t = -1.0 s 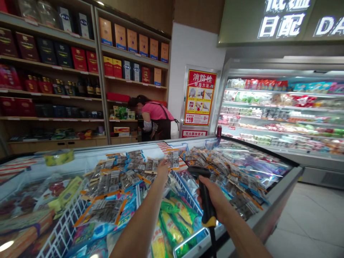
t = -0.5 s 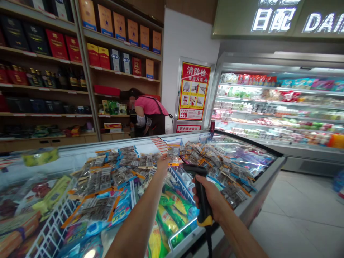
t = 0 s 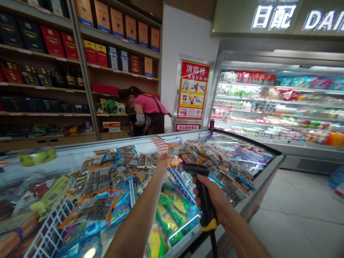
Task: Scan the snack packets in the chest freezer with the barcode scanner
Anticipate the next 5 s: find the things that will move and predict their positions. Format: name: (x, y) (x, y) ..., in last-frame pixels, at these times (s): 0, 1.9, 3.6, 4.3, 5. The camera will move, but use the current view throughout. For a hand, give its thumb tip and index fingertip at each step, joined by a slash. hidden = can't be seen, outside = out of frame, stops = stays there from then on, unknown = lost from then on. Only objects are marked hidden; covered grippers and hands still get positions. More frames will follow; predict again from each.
black and yellow barcode scanner: (203, 195) (199, 196) (242, 182) (212, 194) (208, 196)
orange-edged snack packet: hidden hidden (196, 163) (177, 154) (176, 153)
left hand: (171, 157)/(170, 154) (171, 156)/(169, 153) (198, 164)/(195, 163) (178, 156)/(176, 154) (176, 154)/(175, 152)
right hand: (198, 175)/(195, 182) (194, 175)/(191, 182) (237, 169)/(235, 173) (206, 176)/(203, 183) (202, 177)/(200, 183)

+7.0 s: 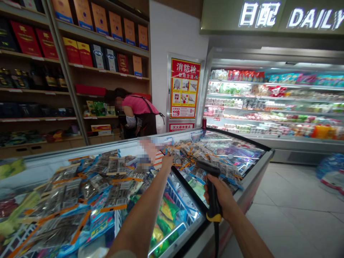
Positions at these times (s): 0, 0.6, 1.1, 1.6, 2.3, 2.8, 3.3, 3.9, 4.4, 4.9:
black and yellow barcode scanner: (212, 189) (195, 203) (202, 192) (213, 189) (211, 189) (210, 191) (193, 207) (193, 203) (206, 194) (212, 191)
orange-edged snack packet: (175, 156) (168, 157) hidden hidden hidden hidden hidden hidden hidden hidden
clear dark snack packet: hidden hidden hidden hidden hidden (177, 157) (164, 158) (156, 161) (123, 157) hidden
left hand: (175, 156)/(175, 154) (167, 159)/(167, 154) unknown
right hand: (207, 174)/(205, 179) (190, 182)/(187, 190) (197, 175)/(196, 179) (209, 173)/(207, 178) (207, 174)/(206, 179) (205, 175)/(205, 180) (189, 185)/(186, 192) (188, 183)/(185, 188) (202, 176)/(199, 181) (208, 174)/(205, 179)

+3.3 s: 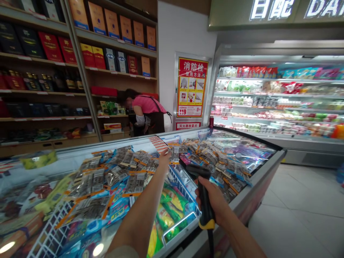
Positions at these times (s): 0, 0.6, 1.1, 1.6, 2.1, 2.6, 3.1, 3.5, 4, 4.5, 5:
black and yellow barcode scanner: (203, 196) (203, 192) (215, 185) (221, 183) (216, 184) (229, 196) (210, 204) (208, 207) (209, 207) (212, 207) (213, 211)
clear dark snack packet: (174, 153) (166, 156) (137, 152) hidden hidden hidden hidden hidden hidden hidden hidden
blue-edged snack packet: hidden hidden hidden hidden hidden (188, 157) (195, 154) (197, 155) (201, 158) (202, 158) (204, 159)
left hand: (171, 153)/(170, 149) (165, 154)/(164, 150) (144, 153)/(145, 149) (182, 149)/(183, 144) (185, 158)/(185, 157) (190, 159)/(189, 155) (195, 154)/(194, 151) (197, 155)/(197, 151) (200, 156)/(200, 152) (201, 156)/(200, 150) (202, 157)/(203, 152)
right hand: (199, 176)/(196, 183) (198, 174)/(195, 179) (211, 169)/(208, 174) (217, 168)/(214, 173) (213, 169)/(211, 174) (225, 178)/(222, 184) (209, 182)/(207, 189) (209, 185)/(206, 193) (208, 185)/(205, 194) (212, 184)/(211, 191) (212, 187)/(210, 196)

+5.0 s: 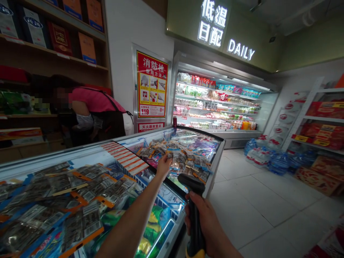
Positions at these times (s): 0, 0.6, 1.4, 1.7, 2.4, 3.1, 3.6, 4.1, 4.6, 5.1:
black and yellow barcode scanner: (194, 213) (205, 207) (213, 205) (207, 193) (214, 185) (209, 188) (173, 193) (153, 185) (151, 188) (153, 196)
blue-edged snack packet: (175, 161) (176, 161) (178, 160) (148, 155) (93, 165) hidden hidden hidden hidden hidden
blue-edged snack packet: hidden hidden hidden hidden hidden (179, 170) (135, 167) (120, 163) (113, 163) (113, 162)
left hand: (173, 159)/(174, 153) (174, 157)/(173, 153) (177, 157)/(174, 153) (151, 156)/(147, 151) (113, 163)/(107, 158) (182, 175)/(179, 174) (137, 168)/(136, 165) (118, 161)/(119, 162) (114, 161)/(108, 161) (113, 163)/(109, 159)
right hand: (190, 188)/(188, 198) (200, 182)/(195, 189) (208, 179)/(202, 187) (203, 174)/(200, 182) (210, 169)/(208, 175) (204, 173)/(203, 180) (168, 178)/(166, 184) (148, 169)/(146, 176) (147, 174)/(143, 180) (147, 180)/(144, 188)

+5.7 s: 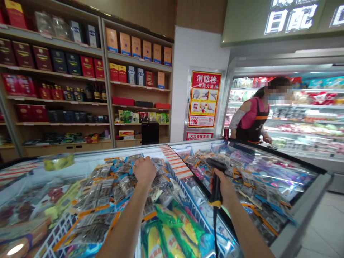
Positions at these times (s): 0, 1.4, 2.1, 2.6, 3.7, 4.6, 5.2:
black and yellow barcode scanner: (217, 181) (213, 192) (213, 193) (212, 195) (211, 194) (236, 196) (263, 202)
orange-edged snack packet: hidden (184, 167) (181, 158) (181, 159) (183, 159) (173, 159) hidden
left hand: (152, 164)/(151, 159) (182, 167)/(180, 163) (180, 164)/(177, 158) (179, 164)/(176, 158) (181, 162)/(179, 158) (174, 160)/(173, 156) (200, 171)/(198, 165)
right hand: (213, 168)/(211, 173) (210, 176)/(205, 179) (208, 178)/(205, 183) (207, 178)/(204, 184) (207, 175)/(203, 180) (228, 174)/(228, 182) (254, 181)/(253, 188)

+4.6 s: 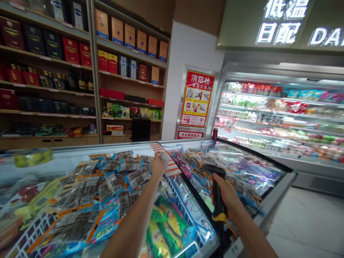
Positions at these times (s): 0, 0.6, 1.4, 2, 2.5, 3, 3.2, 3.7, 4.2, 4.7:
black and yellow barcode scanner: (217, 191) (239, 196) (227, 199) (212, 200) (212, 211) (209, 211) (209, 210) (206, 212) (209, 208) (212, 212)
orange-edged snack packet: hidden (189, 171) (185, 171) (179, 180) (179, 165) stops
left hand: (163, 158)/(163, 153) (187, 169)/(186, 163) (181, 166)/(179, 166) (181, 181)/(173, 175) (176, 169)/(177, 167) (175, 167)/(174, 164) (174, 166)/(174, 164) (175, 165)/(173, 163) (180, 165)/(178, 165) (177, 164)/(177, 165)
right hand: (212, 172)/(212, 179) (234, 178)/(232, 184) (223, 180)/(220, 186) (209, 180)/(207, 187) (207, 188)/(204, 195) (205, 187)/(201, 195) (206, 186)/(201, 194) (202, 187)/(197, 196) (204, 183)/(200, 191) (207, 185)/(202, 194)

